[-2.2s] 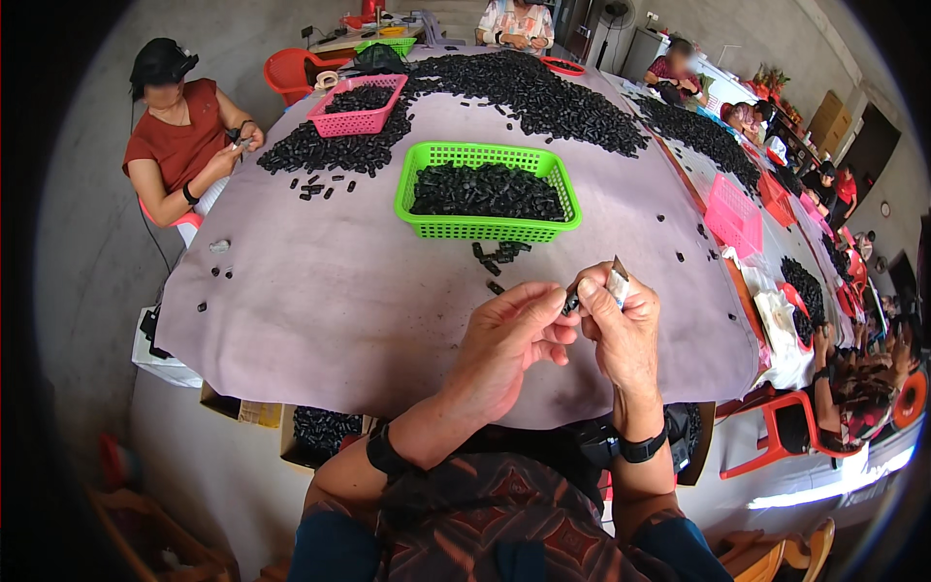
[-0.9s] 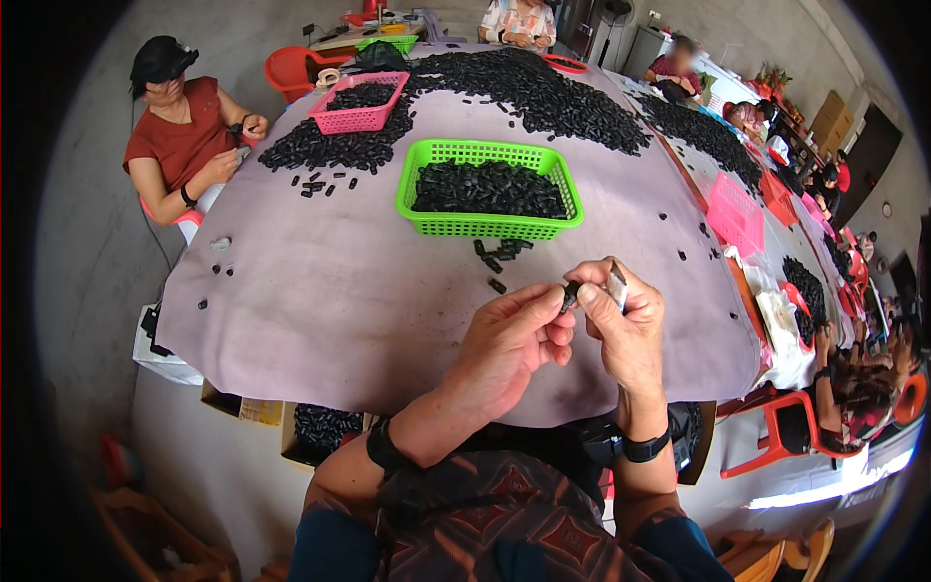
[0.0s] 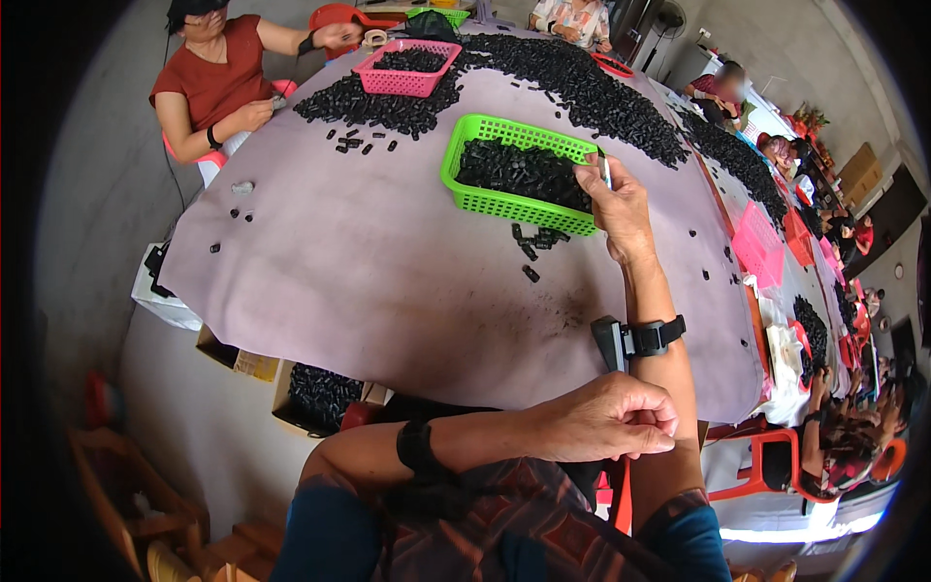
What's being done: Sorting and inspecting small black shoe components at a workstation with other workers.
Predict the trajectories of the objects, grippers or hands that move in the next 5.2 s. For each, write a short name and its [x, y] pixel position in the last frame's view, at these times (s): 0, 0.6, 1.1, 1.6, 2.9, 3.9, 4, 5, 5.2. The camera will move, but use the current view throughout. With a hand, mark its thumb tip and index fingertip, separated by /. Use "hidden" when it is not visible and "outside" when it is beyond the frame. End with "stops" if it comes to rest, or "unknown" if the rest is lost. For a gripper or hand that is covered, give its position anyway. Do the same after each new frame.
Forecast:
small blade with white and blue wrapped handle: [605, 169] [523, 268] [548, 263] [663, 295] [680, 290] [666, 298] [666, 298] [673, 292] [665, 296]
small black shoe component: [529, 272] [537, 269] [543, 266] [639, 294] [635, 298] [636, 290] [636, 290] [630, 297] [628, 297]
left hand: [668, 442]/[657, 442] [662, 442]/[662, 437] [651, 413]/[655, 411] [608, 306]/[612, 294] [608, 296]/[620, 296] [607, 298]/[621, 290] [606, 297]/[621, 290] [599, 292]/[617, 285] [601, 291]/[618, 289]
right hand: [584, 180]/[582, 180] [529, 279]/[530, 269] [546, 278]/[549, 273] [633, 301]/[631, 290] [650, 285]/[629, 279] [622, 297]/[631, 295] [620, 298]/[630, 295] [643, 286]/[627, 284] [631, 290]/[624, 287]

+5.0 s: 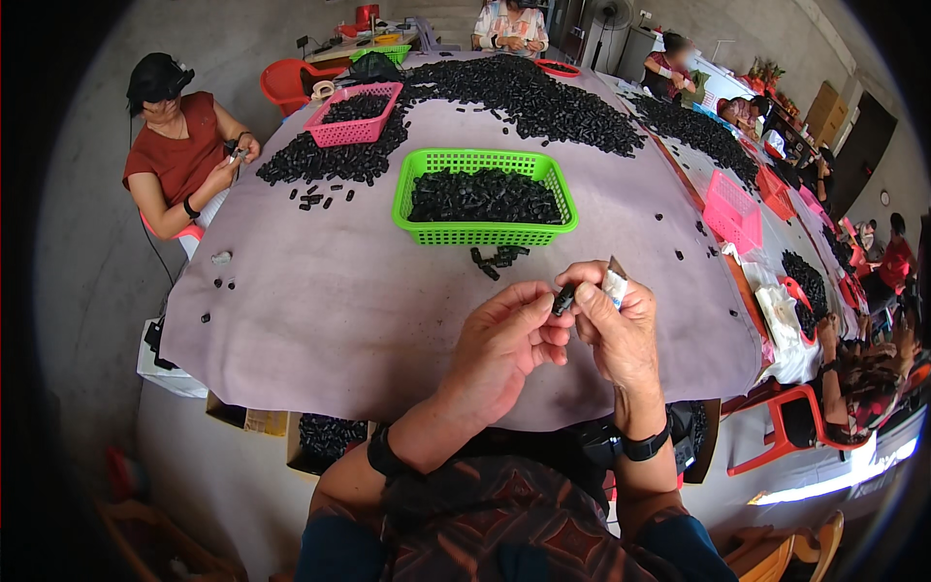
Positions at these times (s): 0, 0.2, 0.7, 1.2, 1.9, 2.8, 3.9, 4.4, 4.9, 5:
small blade with white and blue wrapped handle: [615, 284] [607, 289] [619, 282] [563, 207] [517, 254] [506, 256] [512, 281] [543, 264] [606, 256] [605, 260]
small black shoe component: hidden hidden hidden hidden hidden hidden hidden [546, 271] [571, 274] [572, 279]
left hand: [539, 299]/[557, 289] [541, 299]/[559, 293] [546, 298]/[561, 297] [628, 406]/[628, 395] [636, 418]/[628, 413] [640, 417]/[630, 415] [642, 419]/[632, 416] [638, 409]/[635, 404] [535, 286]/[535, 275] [536, 285]/[538, 274]
right hand: [581, 286]/[568, 286] [570, 291]/[564, 290] [583, 284]/[578, 282] [544, 216]/[543, 220] [534, 259]/[527, 250] [520, 265]/[505, 253] [516, 298]/[515, 282] [524, 281]/[539, 280] [583, 262]/[568, 256] [584, 266]/[572, 258]

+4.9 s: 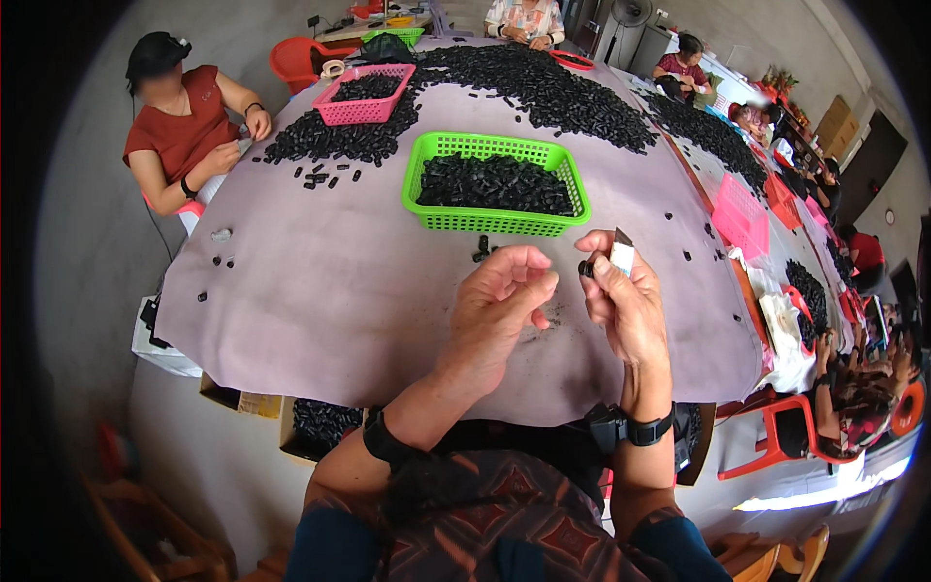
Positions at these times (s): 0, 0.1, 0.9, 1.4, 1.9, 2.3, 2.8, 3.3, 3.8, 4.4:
small blade with white and blue wrapped handle: [623, 253] [623, 257] [630, 284] [634, 288] [634, 288] [635, 280] [640, 276] [634, 287] [662, 262] [585, 175]
small black shoe component: [586, 269] [588, 274] [577, 282] [578, 291] [578, 289] [582, 297] [580, 291] [578, 291] [609, 274] hidden
left hand: [550, 280]/[550, 268] [552, 279]/[554, 267] [556, 286]/[558, 284] [561, 292]/[558, 290] [548, 287]/[559, 284] [561, 293]/[575, 289] [561, 295]/[576, 286] [557, 292]/[576, 288] [593, 323]/[599, 326] [641, 440]/[636, 436]
right hand: [600, 257]/[584, 250] [601, 261]/[588, 253] [590, 286]/[585, 265] [590, 286]/[581, 279] [601, 281]/[582, 276] [601, 275]/[588, 285] [611, 270]/[588, 276] [587, 287]/[582, 280] [622, 266]/[618, 267] [558, 186]/[561, 181]

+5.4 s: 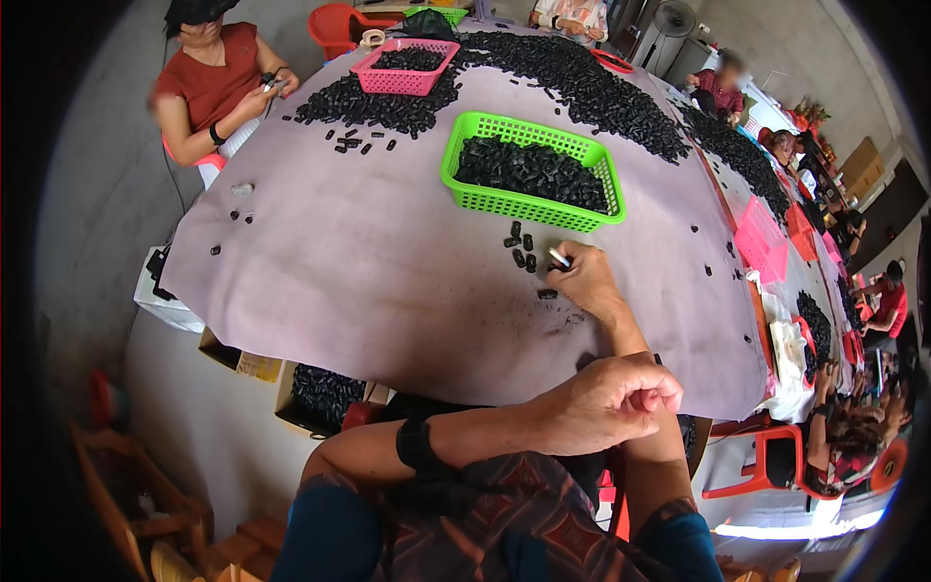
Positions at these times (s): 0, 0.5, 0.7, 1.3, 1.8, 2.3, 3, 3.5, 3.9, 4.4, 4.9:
small blade with white and blue wrapped handle: [559, 259] [650, 272] [646, 289] [667, 295] [665, 285] [672, 300] [678, 292] [681, 300] [671, 279] [668, 293] [675, 287]
small black shoe component: [554, 266] [632, 270] [640, 276] [661, 298] [653, 305] [661, 302] hidden hidden [642, 288] [653, 292] [654, 297]
left hand: [652, 416]/[667, 408] [594, 283]/[600, 270] [592, 279]/[604, 269] [607, 293]/[625, 300] [601, 288]/[621, 301] [605, 286]/[625, 301] [620, 304]/[630, 294] [624, 314]/[636, 306] [601, 291]/[621, 284] [601, 292]/[623, 288] [604, 296]/[622, 293]
right hand: [555, 272]/[559, 270] [608, 279]/[613, 263] [604, 291]/[611, 271] [619, 305]/[624, 295] [636, 284]/[616, 280] [625, 300]/[621, 288] [638, 283]/[645, 290] [642, 286]/[642, 298] [638, 271]/[623, 274] [622, 293]/[621, 280] [641, 279]/[625, 282]

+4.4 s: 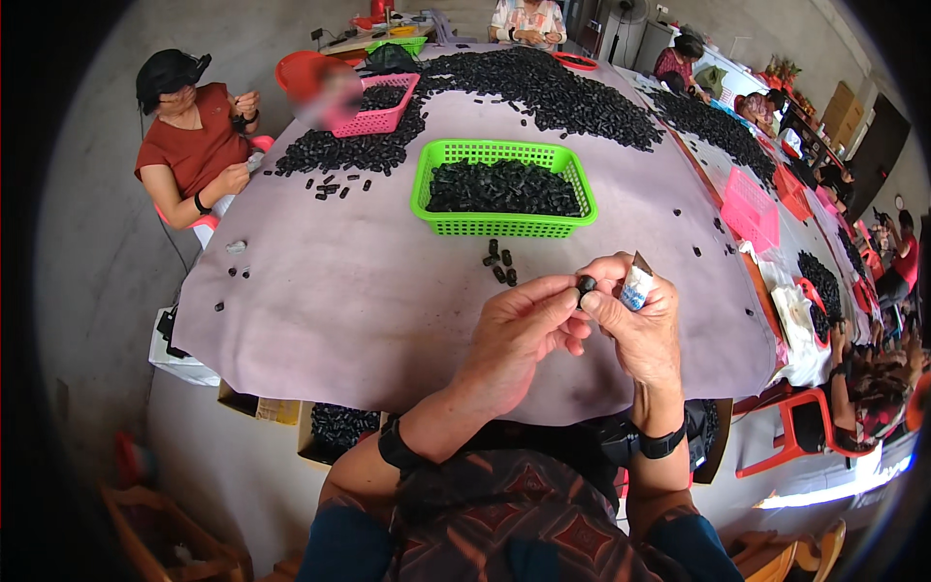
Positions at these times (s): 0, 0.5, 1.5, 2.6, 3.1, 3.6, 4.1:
small blade with white and blue wrapped handle: [636, 284] [643, 276] [640, 270] [538, 291] [554, 282] [623, 262] [618, 284]
small black shoe component: hidden hidden hidden [526, 304] [543, 287] [581, 279] [579, 281]
left hand: [567, 294]/[591, 286] [571, 297]/[592, 291] [570, 290]/[580, 292] [645, 463]/[644, 452] [629, 395]/[631, 389] [563, 281]/[568, 275] [561, 283]/[568, 282]
right hand: [589, 291]/[587, 279] [607, 274]/[593, 279] [597, 275]/[596, 273] [541, 306]/[540, 297] [551, 294]/[555, 292] [595, 281]/[587, 271] [572, 296]/[576, 270]

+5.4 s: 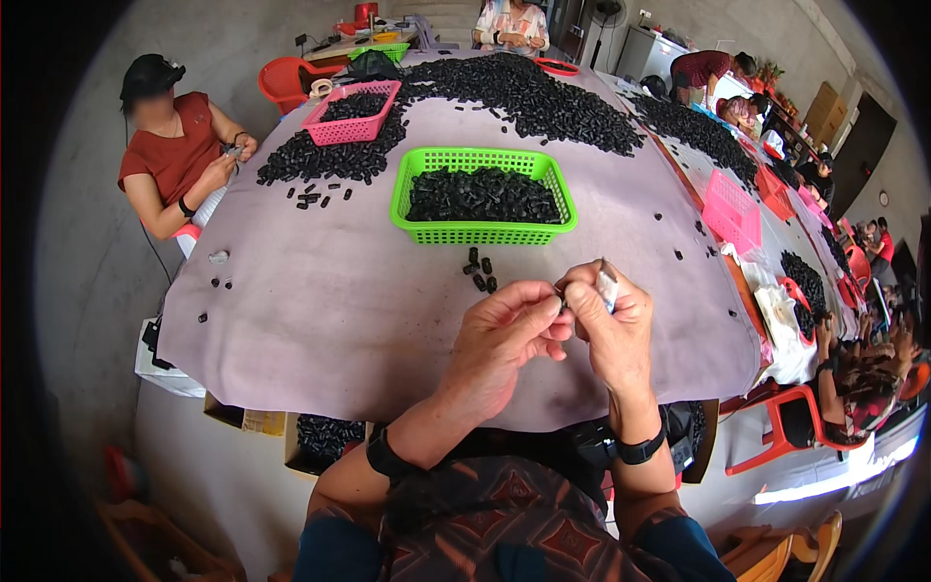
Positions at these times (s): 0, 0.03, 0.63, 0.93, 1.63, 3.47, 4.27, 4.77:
small blade with white and blue wrapped handle: [607, 287] [602, 291] [610, 286] [614, 283] [615, 283] [518, 259] [605, 312] [606, 300]
small black shoe component: [492, 284] [492, 284] [492, 284] [492, 284] [492, 284] [504, 269] [570, 315] [561, 298]
left hand: [549, 303]/[562, 296] [549, 303]/[562, 295] [548, 302]/[566, 296] [548, 302]/[570, 299] [542, 299]/[568, 300] [608, 390]/[611, 387] [557, 313]/[559, 310] [549, 309]/[564, 299]
right hand: [572, 281]/[572, 293] [568, 283]/[572, 292] [579, 280]/[572, 296] [583, 277]/[573, 293] [576, 285]/[569, 291] [507, 272]/[504, 267] [571, 323]/[576, 288] [565, 311]/[569, 293]

